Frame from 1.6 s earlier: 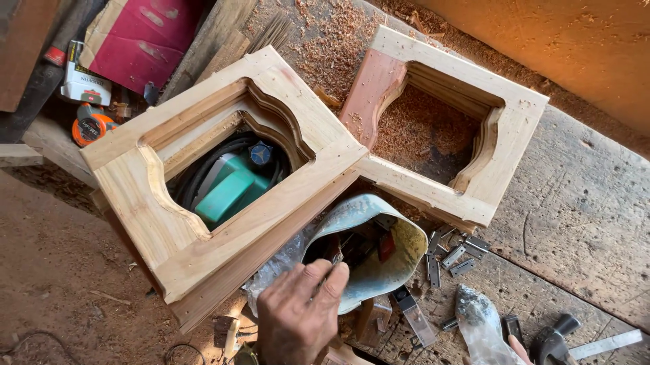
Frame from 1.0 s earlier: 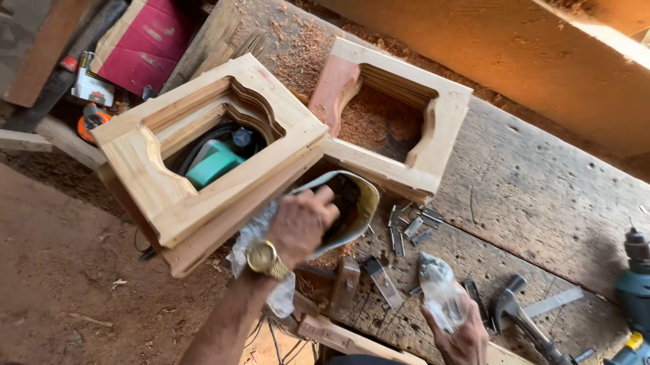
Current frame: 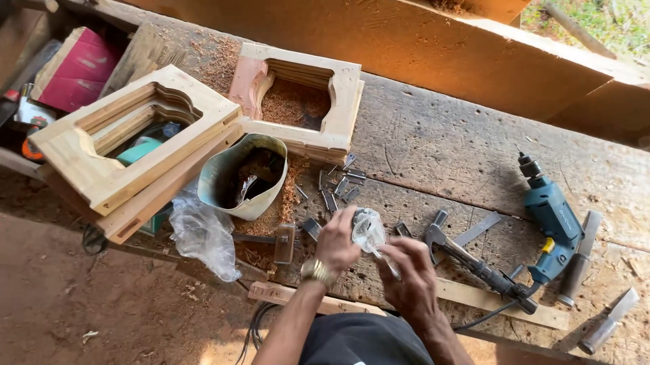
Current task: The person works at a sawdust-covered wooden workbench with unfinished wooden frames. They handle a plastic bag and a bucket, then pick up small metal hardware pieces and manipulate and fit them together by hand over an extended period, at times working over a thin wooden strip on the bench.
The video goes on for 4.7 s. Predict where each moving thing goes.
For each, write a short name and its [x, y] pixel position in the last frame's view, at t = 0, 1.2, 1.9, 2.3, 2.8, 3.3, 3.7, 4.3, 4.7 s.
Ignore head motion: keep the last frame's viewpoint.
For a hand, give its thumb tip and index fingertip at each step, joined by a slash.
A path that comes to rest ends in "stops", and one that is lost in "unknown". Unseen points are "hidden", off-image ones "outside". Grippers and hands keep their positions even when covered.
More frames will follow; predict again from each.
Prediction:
small clear plastic bag of screws: [368, 231] [385, 202] [380, 212] [369, 216] [371, 208] [371, 204] [373, 205] [366, 206] [367, 207]
left hand: [360, 233]/[358, 207] [370, 208]/[368, 199] [393, 216]/[389, 207] [361, 202]/[356, 196] [380, 221]/[374, 201] [365, 215]/[365, 199] [372, 217]/[372, 195] [371, 224]/[372, 206] [343, 184]/[337, 175]
right hand: [379, 252]/[381, 245] [428, 178]/[411, 188] [393, 205]/[385, 205] [394, 208]/[383, 205] [394, 207]/[383, 195] [397, 209]/[384, 193] [395, 211]/[382, 191] [390, 200]/[388, 192] [391, 198]/[392, 193]

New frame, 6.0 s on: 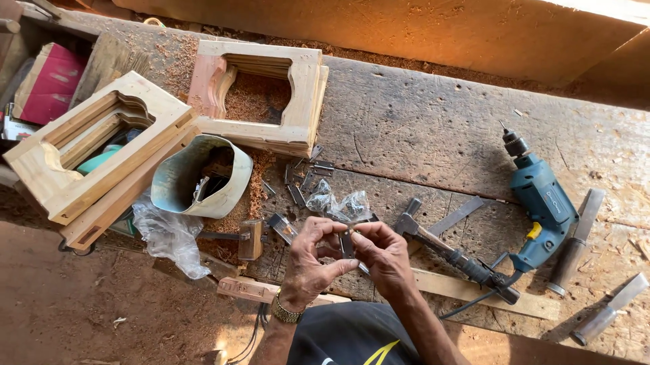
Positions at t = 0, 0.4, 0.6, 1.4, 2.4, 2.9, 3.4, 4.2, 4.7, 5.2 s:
small metal hinge: [345, 244] [351, 261] [351, 269] [342, 282] [333, 281] [337, 282] [337, 286] [336, 290] stops
left hand: [357, 266]/[346, 229] [359, 288]/[351, 245] [360, 298]/[353, 253] [350, 308]/[346, 262] [343, 289]/[340, 271] [344, 296]/[336, 264] [343, 302]/[337, 279] [343, 304]/[338, 281] [339, 299]/[331, 271] [336, 300]/[333, 272]
right hand: [359, 239]/[358, 231] [361, 257]/[365, 252] [362, 265]/[367, 259] [353, 279]/[357, 270] [357, 274]/[363, 256] [351, 281]/[350, 272] [350, 285]/[350, 277] [349, 287]/[345, 282] [355, 292]/[350, 288] [350, 294]/[348, 290]

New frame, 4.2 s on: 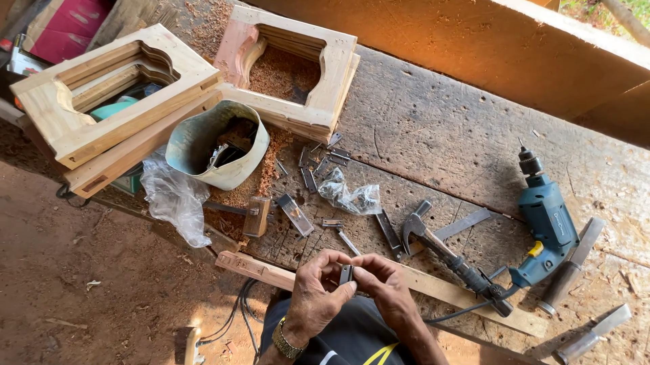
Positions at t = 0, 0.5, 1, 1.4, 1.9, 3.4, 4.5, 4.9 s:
small metal hinge: [345, 275] [351, 275] [353, 277] [354, 273] [367, 271] [383, 268] stops
left hand: [352, 290]/[351, 266] [354, 283]/[347, 255] [351, 282]/[350, 255] [353, 278]/[354, 253] [360, 275]/[367, 244] [386, 287]/[381, 265] [378, 289]/[374, 272] [382, 286]/[381, 271]
right hand: [358, 274]/[353, 269] [367, 279]/[361, 274] [365, 279]/[361, 276] [370, 280]/[368, 273] [378, 276]/[377, 272] [387, 276]/[389, 268] [385, 282]/[390, 275] [386, 282]/[390, 274]

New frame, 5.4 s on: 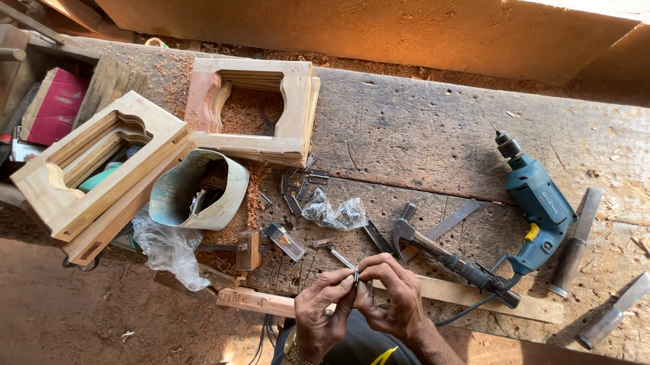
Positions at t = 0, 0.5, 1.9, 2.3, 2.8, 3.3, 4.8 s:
right hand: [359, 289]/[361, 280] [351, 291]/[357, 280] [360, 274]/[360, 277] [358, 271]/[359, 275] [357, 275]/[357, 277] [353, 294]/[357, 288] [366, 279]/[367, 280]

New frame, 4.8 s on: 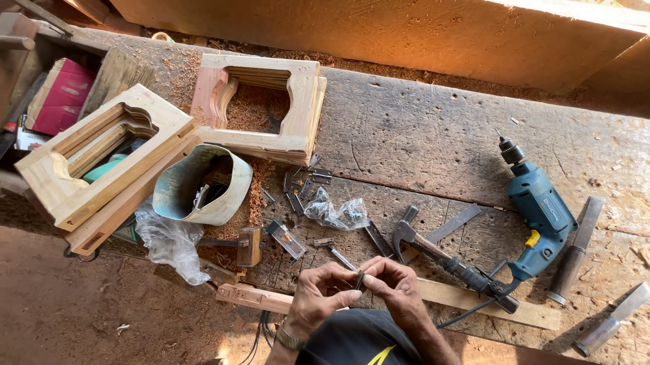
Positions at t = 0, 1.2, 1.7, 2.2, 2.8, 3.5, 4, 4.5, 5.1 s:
small clear plastic bag of screws: [337, 212] [317, 206] [331, 210] stops
small metal hinge: [360, 281] [372, 273] [366, 265] [369, 283] [365, 279] [358, 307] [364, 312] [371, 314] [373, 318]
left hand: [358, 295]/[357, 278] [357, 207]/[355, 207] [351, 220]/[351, 211] [366, 284]/[364, 274] [372, 303]/[375, 299] [359, 306]/[355, 300] [357, 300]/[356, 289] [343, 305]/[363, 292] [363, 313]/[364, 301]
right hand: [366, 281]/[367, 282] [383, 272]/[383, 273] [375, 264]/[375, 264] [381, 278]/[380, 276] [369, 286]/[370, 284] [365, 312]/[365, 308] [374, 308]/[371, 308] [382, 304]/[381, 304] [384, 307]/[382, 308]

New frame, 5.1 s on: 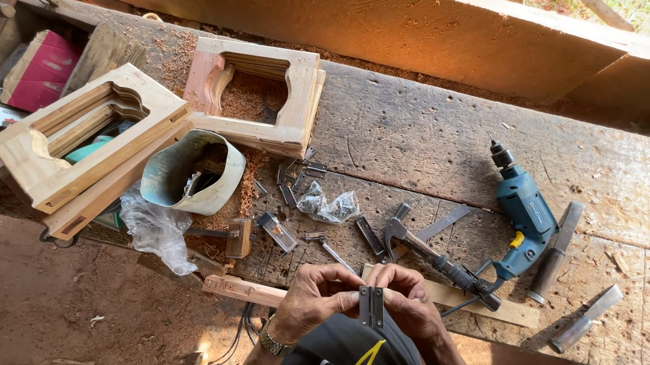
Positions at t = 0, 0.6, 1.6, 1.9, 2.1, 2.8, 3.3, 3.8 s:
small metal hinge: [371, 306] [376, 303] [387, 306] [380, 302] [379, 299] [378, 313] [376, 311] [374, 320]
left hand: [362, 301]/[362, 290] [374, 295]/[373, 287] [389, 310]/[388, 304] [381, 293]/[378, 292] [381, 291]/[377, 289] [377, 318]/[378, 313] [376, 320]/[375, 312] [372, 338]/[374, 331]
right hand: [383, 295]/[380, 296] [385, 297]/[382, 293] [387, 317]/[392, 308] [386, 295]/[385, 295] [384, 292]/[384, 294] [380, 333]/[382, 321] [377, 335]/[380, 319] [381, 337]/[386, 329]

